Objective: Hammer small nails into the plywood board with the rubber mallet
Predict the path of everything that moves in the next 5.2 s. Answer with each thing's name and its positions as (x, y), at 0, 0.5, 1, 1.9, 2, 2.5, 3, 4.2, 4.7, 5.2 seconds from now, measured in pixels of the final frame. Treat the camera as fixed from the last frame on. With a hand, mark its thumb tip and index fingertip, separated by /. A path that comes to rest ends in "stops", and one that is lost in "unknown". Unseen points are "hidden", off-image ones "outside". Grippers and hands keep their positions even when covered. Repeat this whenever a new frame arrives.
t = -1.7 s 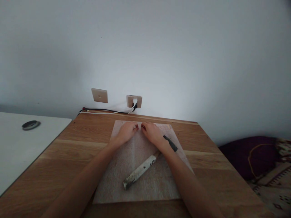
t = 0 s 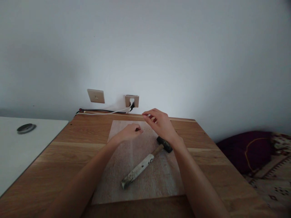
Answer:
bunch of small metal nails: (134, 128) (141, 138) (141, 139) (142, 140) stops
left hand: (142, 132)/(139, 133) (138, 141)/(141, 143) (139, 142)/(142, 144) (139, 141)/(142, 143) (139, 141)/(142, 142) (139, 142)/(142, 143) (139, 141)/(144, 142) (135, 139)/(139, 141) (126, 136)/(132, 132) (130, 138)/(133, 138)
right hand: (144, 116)/(141, 117) (144, 118)/(140, 118) (143, 121)/(139, 120) (142, 122)/(139, 120) stops

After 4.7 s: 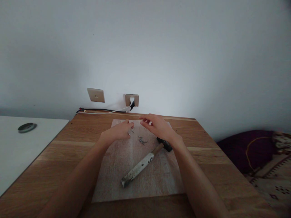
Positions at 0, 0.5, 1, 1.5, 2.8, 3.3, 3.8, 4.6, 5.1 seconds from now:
rubber mallet with black head and white handle: (148, 159) (148, 159) (148, 159) (148, 159) (148, 159) (148, 159) (148, 159) (153, 168) (182, 156)
pale plywood board: (140, 156) (140, 156) (140, 156) (140, 156) (109, 152) (96, 151) (114, 153) (146, 160) (146, 160)
left hand: (126, 135)/(132, 131) (130, 137)/(133, 137) (132, 143)/(135, 142) (132, 139)/(135, 137) (50, 180)/(64, 172) (29, 192)/(47, 178) (64, 190)/(73, 178) (120, 173)/(126, 167) (147, 140)/(147, 140)
right hand: (142, 122)/(138, 120) (141, 122)/(138, 120) (141, 122)/(138, 120) (150, 122)/(143, 118) (144, 189)/(142, 173) (133, 186)/(129, 172) (152, 182)/(151, 171) (149, 164)/(148, 168) (178, 158)/(181, 142)

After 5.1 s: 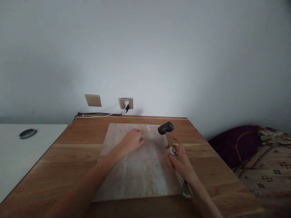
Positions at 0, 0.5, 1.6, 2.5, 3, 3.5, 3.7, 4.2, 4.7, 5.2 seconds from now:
rubber mallet with black head and white handle: (173, 151) (169, 143) (171, 143) (172, 144) (173, 144) (173, 145) stops
left hand: (141, 139)/(142, 140) (140, 141)/(145, 141) (155, 130)/(157, 129) (156, 132)/(157, 132) (155, 132)/(157, 126) (155, 132)/(158, 123) (155, 132)/(158, 124) stops
right hand: (168, 153)/(171, 139) (164, 142)/(162, 134) (166, 141)/(165, 137) (166, 142)/(167, 145) (168, 141)/(170, 146) (168, 142)/(169, 146) (168, 142)/(170, 147) (167, 145)/(167, 148) (167, 144)/(165, 142) (167, 144)/(165, 143)

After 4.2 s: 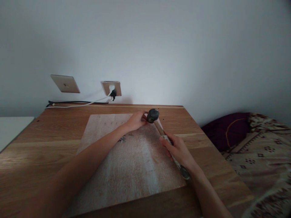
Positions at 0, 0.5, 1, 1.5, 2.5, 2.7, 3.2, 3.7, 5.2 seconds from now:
rubber mallet with black head and white handle: (165, 139) (165, 139) (165, 139) (166, 139) (165, 139) (165, 139) (165, 138) (164, 137) (157, 140)
left hand: (146, 123)/(150, 115) (146, 123)/(149, 116) (146, 123)/(150, 116) (146, 123)/(150, 116) (146, 123)/(150, 117) (146, 123)/(150, 117) (133, 137)/(135, 135) (138, 121)/(141, 122) (138, 123)/(143, 114)
right hand: (160, 138)/(160, 141) (160, 137)/(158, 134) (160, 137)/(158, 135) (160, 137)/(159, 133) (160, 137)/(159, 132) (160, 137)/(160, 132) (160, 137)/(158, 134) (159, 135)/(158, 137) (151, 138)/(150, 134)

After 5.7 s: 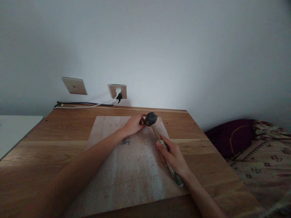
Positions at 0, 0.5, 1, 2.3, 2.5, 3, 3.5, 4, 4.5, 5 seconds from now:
rubber mallet with black head and white handle: (162, 145) (162, 146) (162, 146) (156, 142) (155, 144) stops
left hand: (143, 126)/(148, 117) (137, 127)/(141, 122) (127, 138)/(128, 139) (138, 126)/(141, 121) (137, 126)/(141, 117) (138, 127)/(141, 121) (124, 142)/(125, 140) (127, 129)/(128, 129) (130, 122)/(134, 124) (131, 125)/(135, 127)
right hand: (157, 143)/(153, 139) (157, 143)/(155, 138) (157, 142)/(156, 139) (151, 140)/(151, 144) (149, 142)/(149, 144) (148, 143)/(146, 142) (149, 142)/(147, 141) (148, 142)/(147, 143) (148, 143)/(146, 140) (148, 143)/(146, 142)

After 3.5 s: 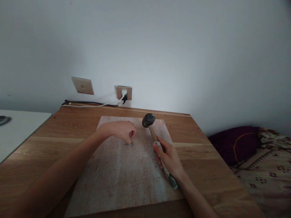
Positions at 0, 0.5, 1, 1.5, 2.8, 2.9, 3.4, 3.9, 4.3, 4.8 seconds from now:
rubber mallet with black head and white handle: (158, 146) (158, 146) (157, 146) (157, 146) (153, 145) stops
left hand: (127, 142)/(129, 140) (131, 129)/(132, 130) (134, 123)/(138, 125) (135, 126)/(139, 128) (133, 127)/(139, 122) stops
right hand: (152, 144)/(150, 142) (152, 143)/(150, 144) (152, 144)/(149, 141) (152, 144)/(149, 144) (149, 145)/(146, 141) (149, 145)/(145, 141) (148, 146)/(145, 143) (148, 145)/(145, 139) stops

